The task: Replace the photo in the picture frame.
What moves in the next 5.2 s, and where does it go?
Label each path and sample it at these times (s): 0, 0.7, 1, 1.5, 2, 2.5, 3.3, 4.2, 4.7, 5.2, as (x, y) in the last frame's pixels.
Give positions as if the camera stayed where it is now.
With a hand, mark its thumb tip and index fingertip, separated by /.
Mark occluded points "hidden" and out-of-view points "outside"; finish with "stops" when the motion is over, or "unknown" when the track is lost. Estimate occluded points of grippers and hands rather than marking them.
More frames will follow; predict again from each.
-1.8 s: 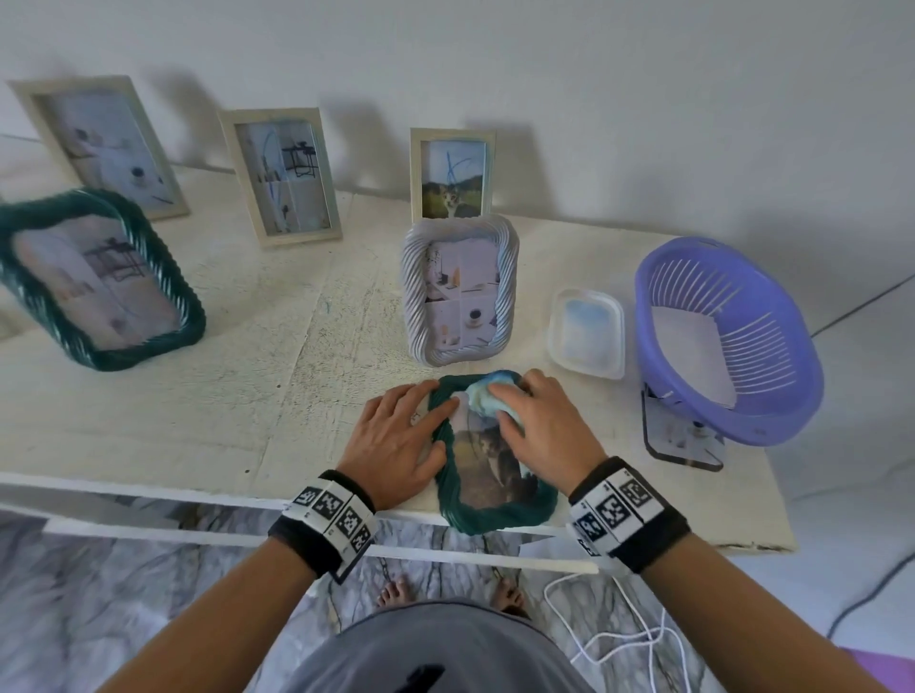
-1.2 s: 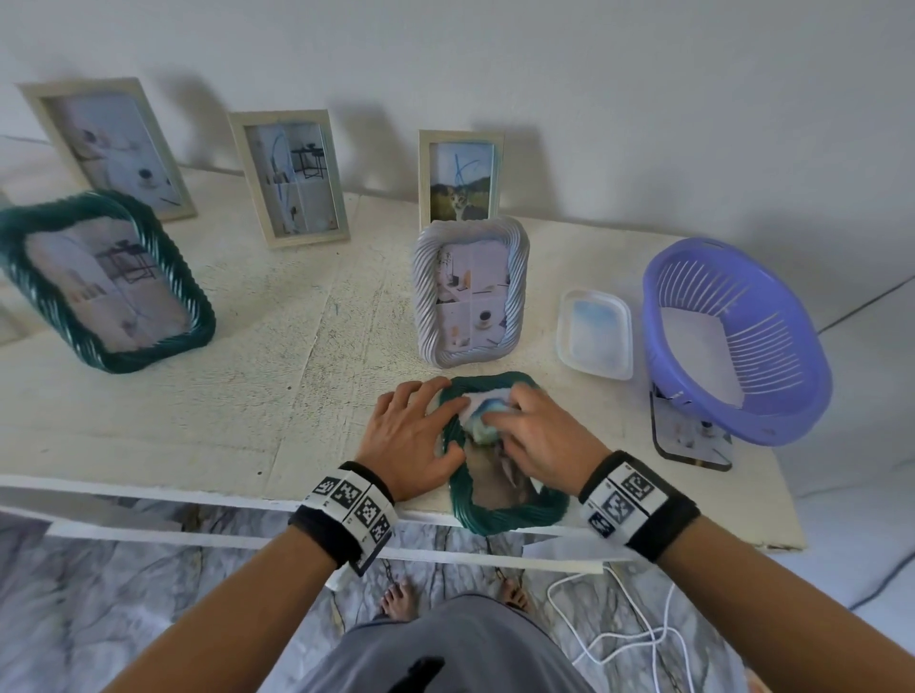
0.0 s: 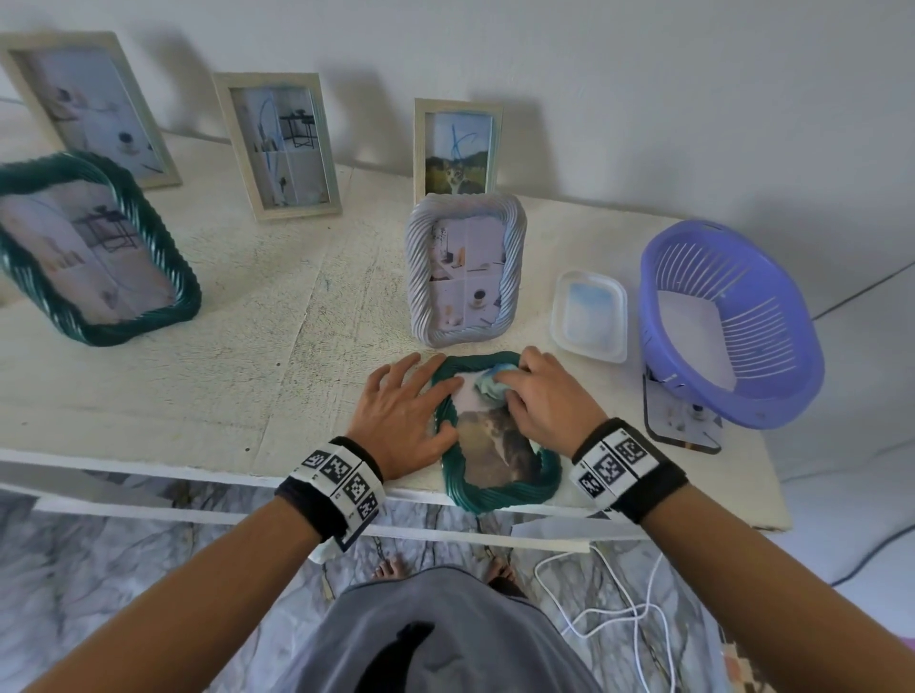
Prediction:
blue-stained wiping cloth: (493, 384) (499, 399) (515, 457) (519, 461) (490, 390) (472, 392) (561, 323) (583, 294) (589, 299) (592, 314)
left hand: (453, 426)/(456, 387) (455, 428)/(457, 379) (455, 427)/(457, 377) (459, 427)/(458, 377) (460, 426)/(461, 378) (460, 425)/(462, 374) (455, 426)/(459, 381) (452, 422)/(460, 379) (452, 421)/(456, 368) (462, 433)/(443, 391)
right hand: (510, 392)/(497, 382) (518, 409)/(504, 402) (539, 467)/(525, 467) (541, 470)/(535, 477) (508, 399)/(495, 399) (492, 403)/(479, 396) (578, 335)/(567, 322) (568, 323)/(586, 287) (559, 329)/(574, 302) (529, 410)/(522, 426)

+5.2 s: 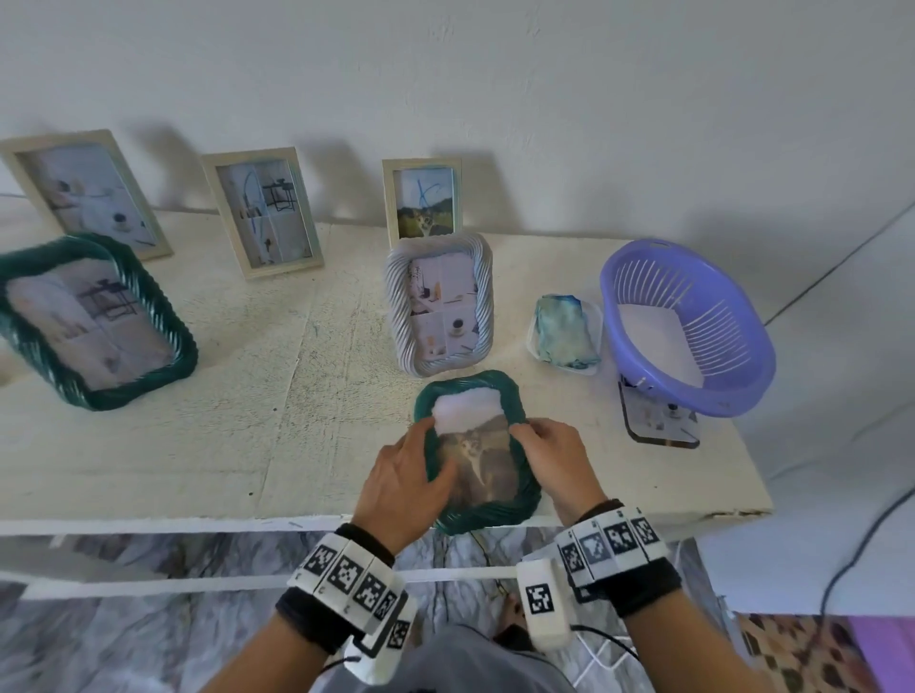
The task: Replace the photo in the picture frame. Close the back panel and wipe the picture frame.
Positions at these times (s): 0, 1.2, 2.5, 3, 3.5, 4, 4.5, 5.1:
green woven picture frame: (476, 450) (458, 393) (273, 296) stops
green woven picture frame: (89, 321) (89, 321) (89, 321) (89, 321) (89, 321) (68, 336) (291, 401) (462, 432)
photo print of a room interior: (89, 323) (89, 323) (89, 323) (89, 323) (89, 323) (67, 337) (290, 399) (458, 410)
left hand: (455, 452)/(433, 416) (498, 416)/(412, 330) (195, 256)/(245, 278) (204, 276)/(238, 296) (13, 329)/outside outside (208, 402)/(189, 387) (503, 447)/(428, 376)
right hand: (514, 424)/(510, 440) (520, 332)/(487, 365) (303, 262)/(314, 256) (319, 279)/(326, 255) (127, 262)/(123, 220) (98, 292)/(121, 263) (333, 347)/(326, 337) (507, 379)/(476, 376)

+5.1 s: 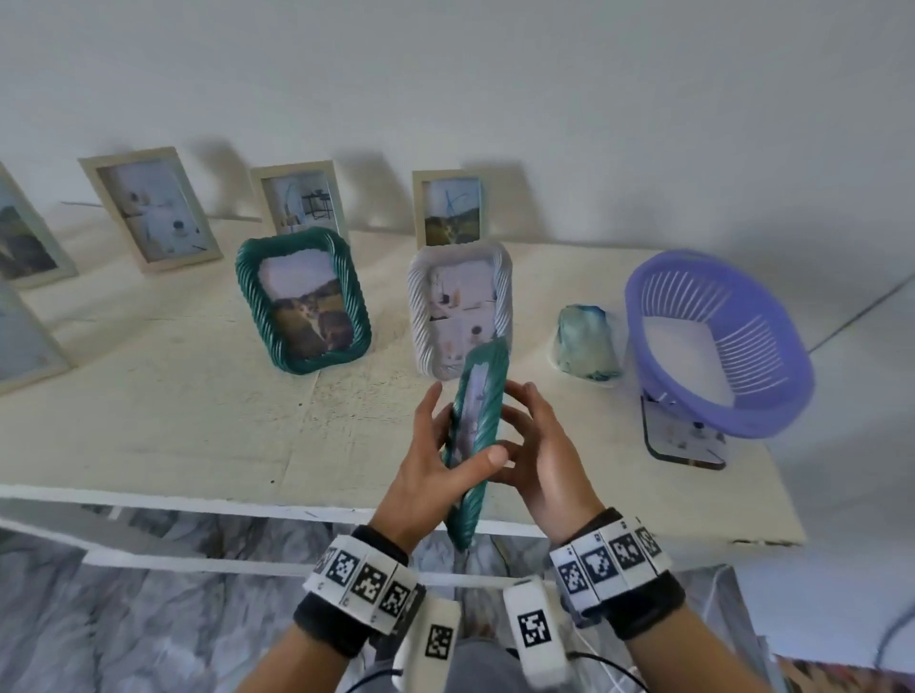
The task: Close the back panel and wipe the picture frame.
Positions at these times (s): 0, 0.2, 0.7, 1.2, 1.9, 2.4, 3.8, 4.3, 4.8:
green woven picture frame: (473, 436) (496, 454) (525, 477) stops
left hand: (508, 453)/(444, 380) (507, 472)/(480, 404) (459, 458)/(459, 462) (511, 453)/(461, 411) (508, 456)/(462, 410) (511, 454)/(479, 408) (515, 487)/(461, 420) (489, 525)/(464, 438) (474, 514)/(473, 458)
right hand: (519, 386)/(491, 383) (545, 389)/(519, 394) (575, 441)/(569, 433) (564, 434)/(548, 403) (536, 473)/(533, 432) (536, 477)/(536, 436) (576, 515)/(556, 515) (555, 514)/(532, 498) (488, 529)/(528, 500)

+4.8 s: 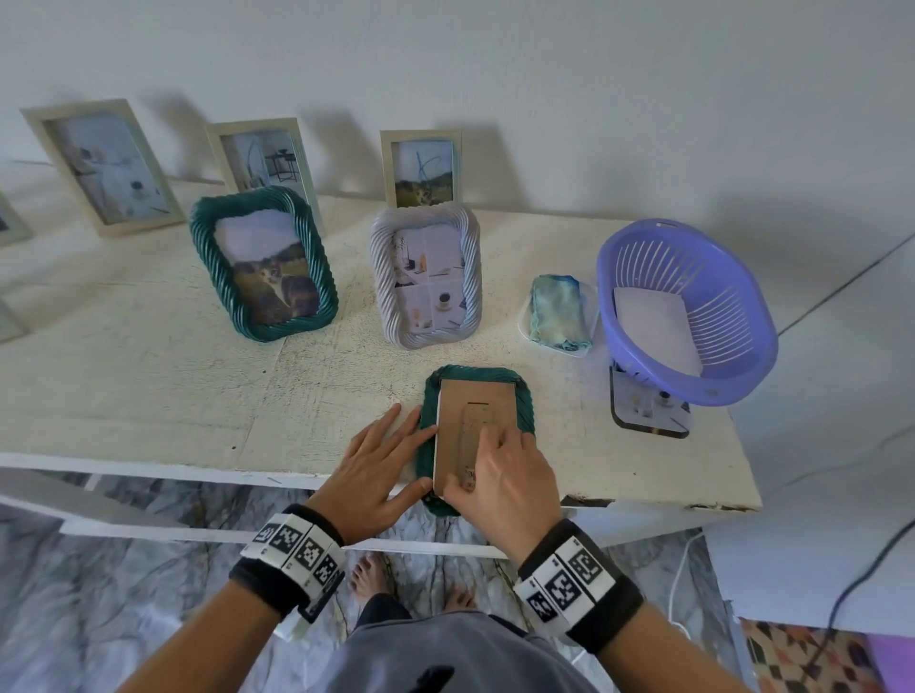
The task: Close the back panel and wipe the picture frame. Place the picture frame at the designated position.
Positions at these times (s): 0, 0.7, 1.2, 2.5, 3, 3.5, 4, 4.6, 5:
brown cardboard back panel: (473, 434) (570, 407) (547, 423) (561, 436) stops
photo print of a room interior: hidden (460, 439) (460, 439) (464, 414) (566, 413) (651, 429) (657, 426) (643, 411) (649, 415)
left hand: (430, 478)/(434, 425) (413, 479)/(415, 422) (411, 478)/(411, 422) (418, 477)/(409, 419) (420, 479)/(407, 418) (516, 399)/(517, 367) (637, 363)/(632, 340) (632, 373)/(625, 349) (617, 377)/(618, 330)
right hand: (445, 493)/(486, 464) (592, 432)/(579, 404) (532, 465)/(542, 443) (479, 466)/(468, 427) (616, 444)/(606, 425) (680, 495)/(673, 485) (685, 474)/(670, 471) (675, 431)/(663, 420) (714, 372)/(721, 389)

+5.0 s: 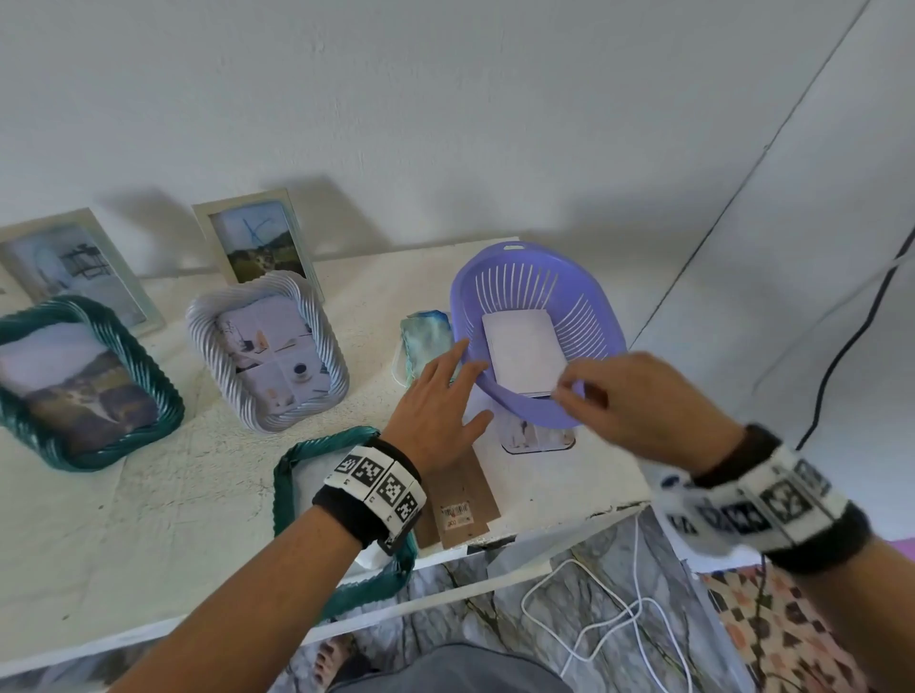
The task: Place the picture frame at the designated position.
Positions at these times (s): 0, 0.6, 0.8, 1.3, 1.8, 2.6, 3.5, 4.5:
brown cardboard back panel: (456, 497) (456, 497) (456, 497) (456, 497) (456, 497) (456, 497) (456, 497) (426, 477)
white-backed photo sheet: (525, 350) (529, 354) (527, 352) (523, 277) (348, 450) (323, 513) (338, 519) (340, 519)
left hand: (489, 409)/(482, 361) (487, 411)/(487, 362) (486, 413)/(486, 362) (439, 378)/(439, 354) (302, 444)/(309, 440) (284, 518)/(280, 499) (290, 519)/(289, 496) (273, 531)/(281, 506)
right hand: (557, 395)/(570, 407) (522, 343)/(515, 313) (517, 340)/(507, 308) (540, 218)/(522, 211) (379, 363)/(371, 342) (369, 477)/(348, 459) (374, 486)/(381, 479) (421, 484)/(461, 461)

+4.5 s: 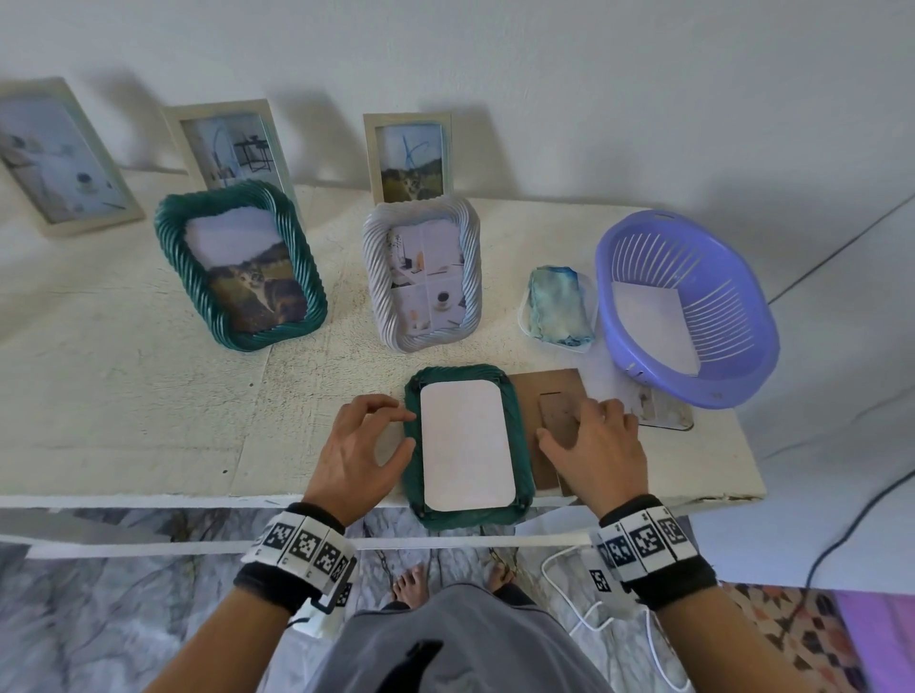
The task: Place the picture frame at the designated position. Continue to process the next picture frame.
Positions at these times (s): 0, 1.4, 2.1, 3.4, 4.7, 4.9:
brown cardboard back panel: (552, 424) (459, 438) (462, 443) (465, 448) (463, 450) (460, 442)
left hand: (408, 440)/(411, 420) (411, 452)/(416, 429) (462, 462)/(473, 440) (470, 484)/(478, 465) (436, 466)/(467, 449) (402, 481)/(408, 476)
right hand: (542, 430)/(580, 418) (436, 445)/(484, 424) (530, 497)/(517, 492) (519, 511)/(530, 504) (475, 530)/(477, 492) (470, 529)/(475, 490)

